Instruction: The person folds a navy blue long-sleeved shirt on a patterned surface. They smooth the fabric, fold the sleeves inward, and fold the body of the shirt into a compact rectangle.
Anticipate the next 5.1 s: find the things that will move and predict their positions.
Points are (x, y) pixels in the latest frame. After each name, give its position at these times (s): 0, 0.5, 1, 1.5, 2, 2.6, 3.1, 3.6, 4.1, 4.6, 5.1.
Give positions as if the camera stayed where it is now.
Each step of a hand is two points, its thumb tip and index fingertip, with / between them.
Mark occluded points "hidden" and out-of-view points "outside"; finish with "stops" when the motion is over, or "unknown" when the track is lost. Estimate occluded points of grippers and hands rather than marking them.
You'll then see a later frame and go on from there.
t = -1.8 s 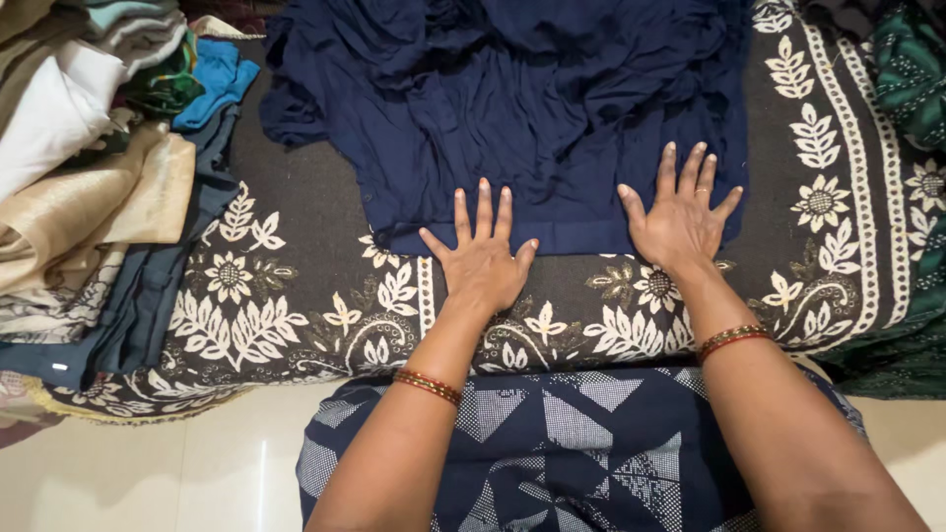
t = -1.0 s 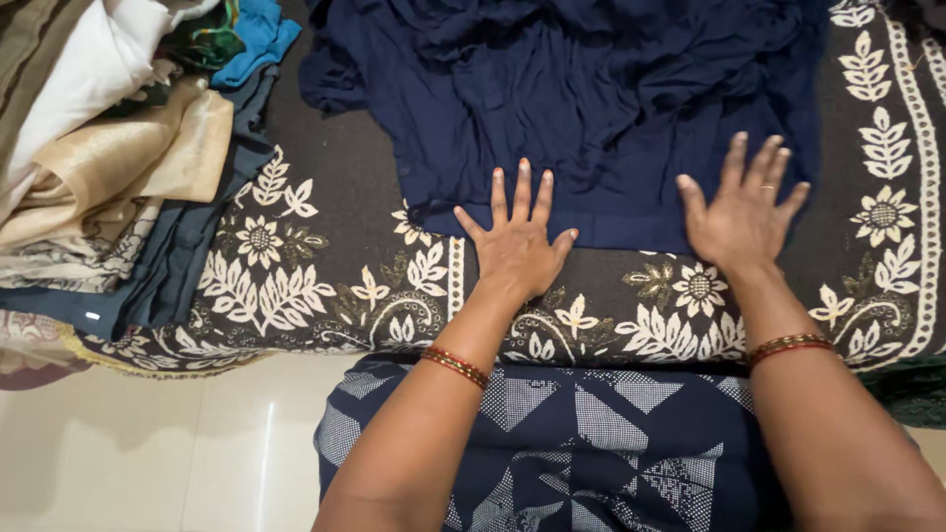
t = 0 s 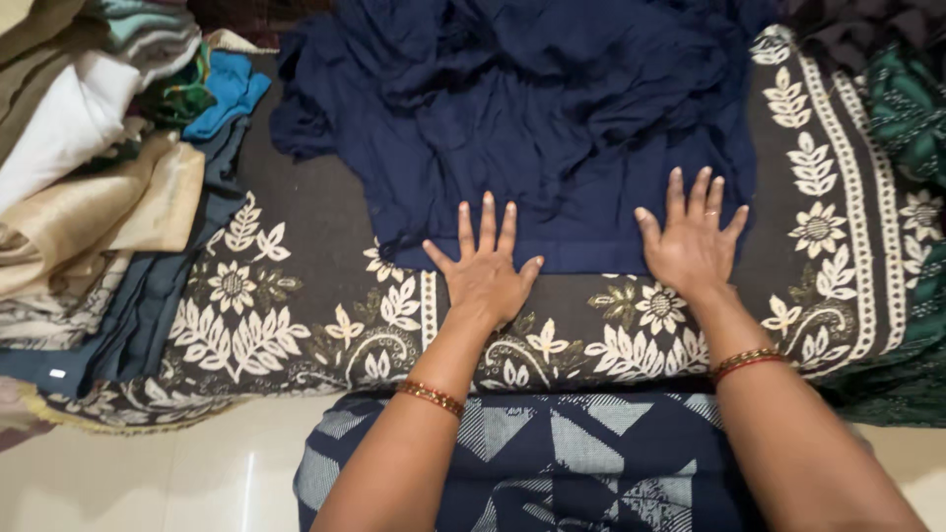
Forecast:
navy blue long-sleeved shirt: (529, 115) (529, 115) (529, 115) (529, 115) (517, 99) (523, 108) (418, 143) (416, 165) (512, 85) (494, 148) (493, 124)
left hand: (540, 260)/(508, 204) (539, 262)/(505, 205) (456, 235)/(397, 189) (546, 253)/(553, 209) (489, 174)/(494, 126) (542, 186)/(492, 128) (143, 205)/(14, 185) (238, 214)/(192, 158) (276, 139)/(208, 57) (335, 204)/(327, 150) (324, 203)/(310, 129)
right hand: (641, 210)/(683, 168) (547, 257)/(547, 210) (627, 220)/(663, 169) (624, 215)/(661, 165) (649, 213)/(650, 183) (554, 253)/(554, 239) (586, 246)/(583, 229) (562, 363)/(555, 347) (827, 155)/(815, 127) (750, 249)/(740, 232) (831, 164)/(810, 138)

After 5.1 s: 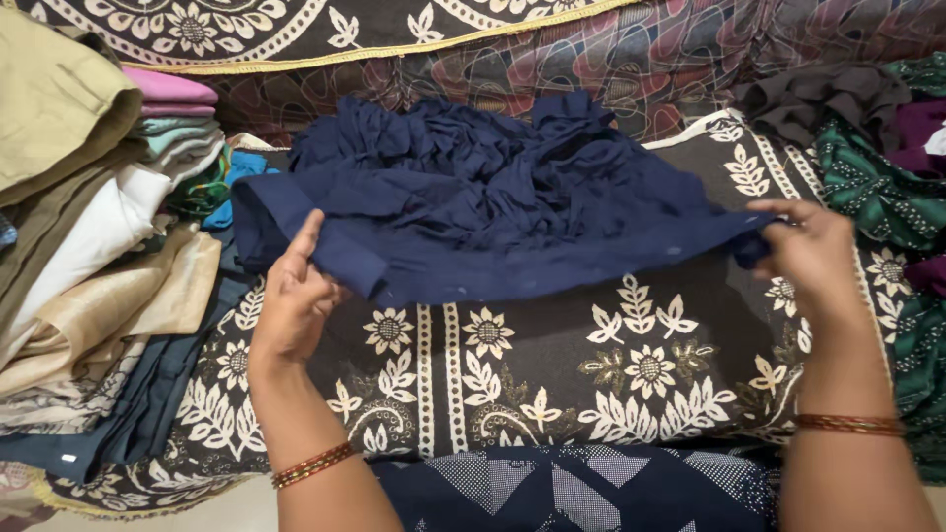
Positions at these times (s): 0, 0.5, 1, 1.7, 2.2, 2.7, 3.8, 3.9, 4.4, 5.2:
navy blue long-sleeved shirt: (480, 207) (465, 210) (466, 214) (490, 179) outside (489, 226) (493, 232) (494, 227) (504, 230) (521, 239)
left hand: (333, 282)/(323, 220) (321, 245)/(315, 250) (338, 244)/(332, 253) (293, 59)/(269, 12) outside (295, 337)/(312, 309) (450, 315)/(401, 276) (454, 315)/(399, 277) (451, 324)/(385, 285) (438, 343)/(372, 290)
right hand: (770, 234)/(749, 213) (765, 220)/(781, 211) (736, 218)/(749, 218) (705, 176)/(696, 162) outside (697, 344)/(680, 332) (767, 256)/(773, 253) (782, 251)/(803, 247) (786, 294)/(811, 293) (510, 318)/(518, 263)

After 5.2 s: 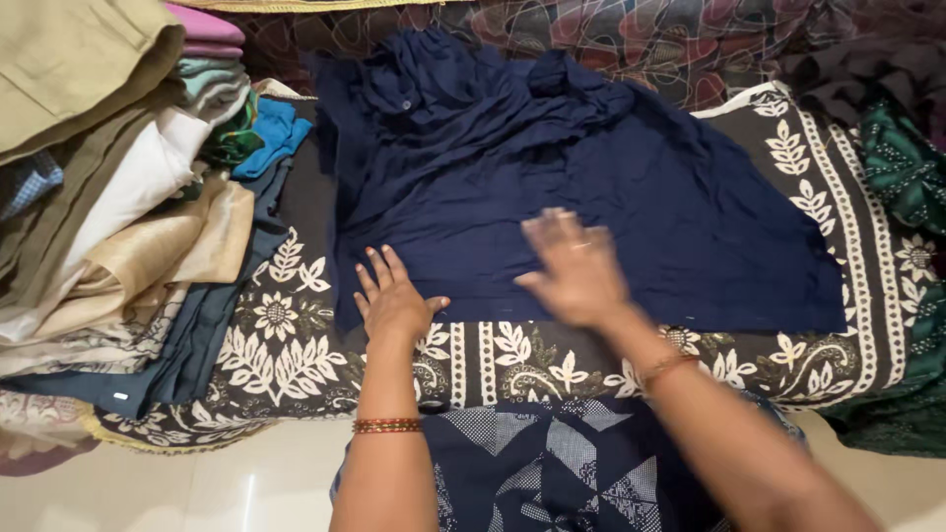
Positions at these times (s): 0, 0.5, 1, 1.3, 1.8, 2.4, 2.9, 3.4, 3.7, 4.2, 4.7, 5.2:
navy blue long-sleeved shirt: (540, 199) (537, 198) (543, 195) (538, 200) (535, 201) (536, 200) (532, 200) (516, 212) (516, 211) (530, 199) (533, 206) (536, 206)
left hand: (449, 302)/(381, 245) (450, 274)/(404, 228) (550, 304)/(551, 299) (556, 338)/(564, 335) (577, 303)/(566, 305) (578, 320)/(523, 221) (581, 320)/(522, 219) (605, 271)/(563, 214) (611, 285)/(560, 210) stops
right hand: (525, 280)/(536, 224) (719, 238)/(750, 204) (534, 246)/(518, 214) (521, 203)/(517, 167) (519, 194)/(522, 164) (714, 213)/(737, 177) (618, 228)/(621, 190) (699, 148)/(727, 140) (756, 119)/(784, 115) (591, 244)/(584, 204) (689, 168)/(717, 127) (754, 175)/(790, 137)

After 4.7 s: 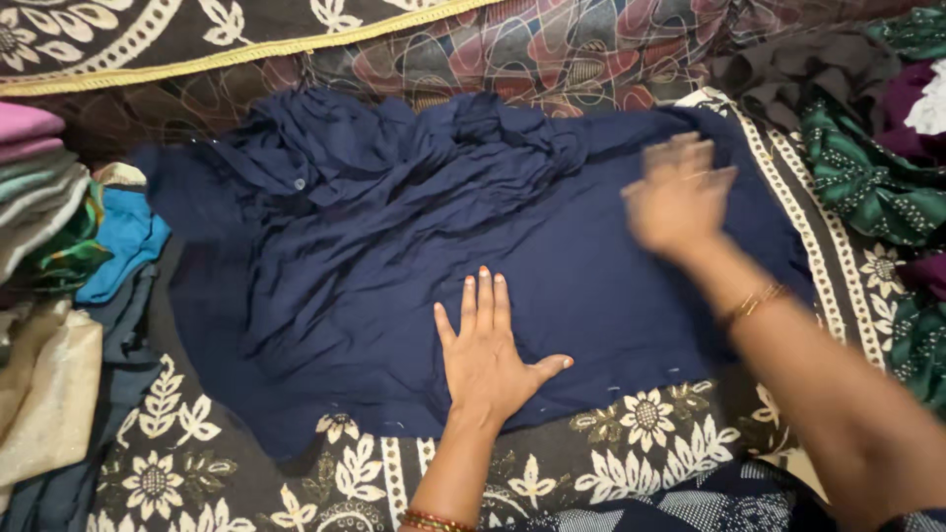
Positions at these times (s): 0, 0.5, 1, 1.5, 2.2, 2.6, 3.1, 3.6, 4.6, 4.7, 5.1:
navy blue long-sleeved shirt: (458, 266) (462, 264) (460, 265) (487, 264) stops
left hand: (567, 359)/(491, 275) (567, 357)/(488, 274) (567, 361)/(487, 275) (554, 336)/(496, 275) (271, 370)/(201, 356) (384, 345)/(363, 299) (400, 324)/(359, 285) (401, 324)/(358, 285) (405, 307)/(332, 266) (401, 308)/(322, 268) (381, 323)/(339, 255)
right hand: (627, 192)/(648, 140) (698, 189)/(728, 140) (655, 287)/(663, 236) (598, 339)/(591, 287) (576, 314)/(577, 259) (487, 325)/(480, 269) (557, 227)/(567, 191) (518, 297)/(532, 245) (526, 85)/(522, 68) (673, 14)/outside unknown

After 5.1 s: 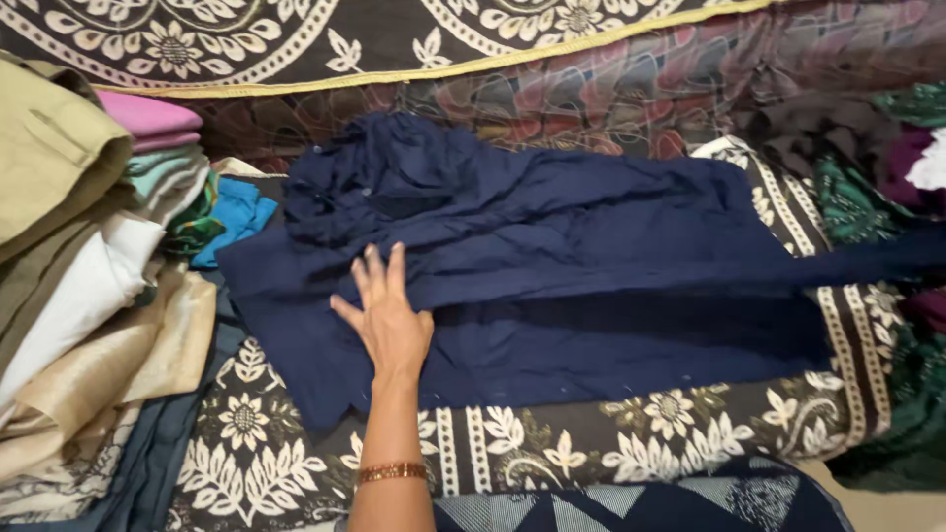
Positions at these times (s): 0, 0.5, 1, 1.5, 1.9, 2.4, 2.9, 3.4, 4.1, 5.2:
navy blue long-sleeved shirt: (517, 273) (489, 269) (488, 272) (481, 273) (474, 271) (486, 269) (487, 268) (485, 267) (484, 268) (503, 270)
left hand: (425, 314)/(398, 251) (324, 315)/(336, 304) (401, 306)/(410, 284) (333, 316)/(345, 292) (394, 318)/(406, 309) (406, 337)/(415, 320) (518, 338)/(512, 301) (536, 373)/(488, 271) (533, 383)/(488, 275) (494, 350)/(427, 267)

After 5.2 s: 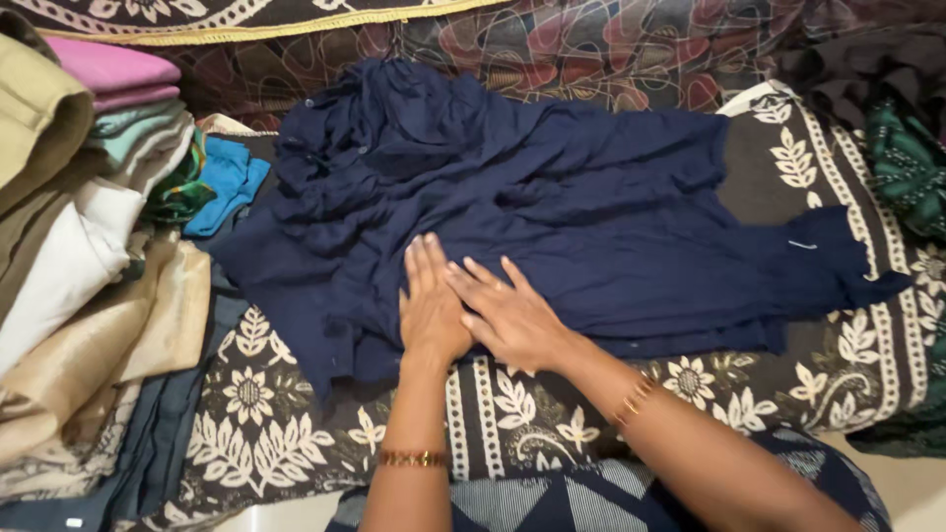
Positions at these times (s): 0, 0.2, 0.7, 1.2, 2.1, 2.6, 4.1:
navy blue long-sleeved shirt: (510, 229) (511, 229) (511, 232) (490, 231) (495, 230) (443, 241) (463, 264)
left hand: (500, 315)/(427, 227) (509, 347)/(422, 246) (498, 341)/(467, 239) (505, 356)/(460, 241) (509, 346)/(463, 235) (518, 272)/(454, 215) (624, 425)/(639, 388)
right hand: (473, 318)/(456, 270) (483, 245)/(473, 202) (476, 312)/(470, 252) (688, 241)/(726, 201) (709, 259)/(738, 223) (597, 469)/(594, 444) (663, 240)/(685, 233)

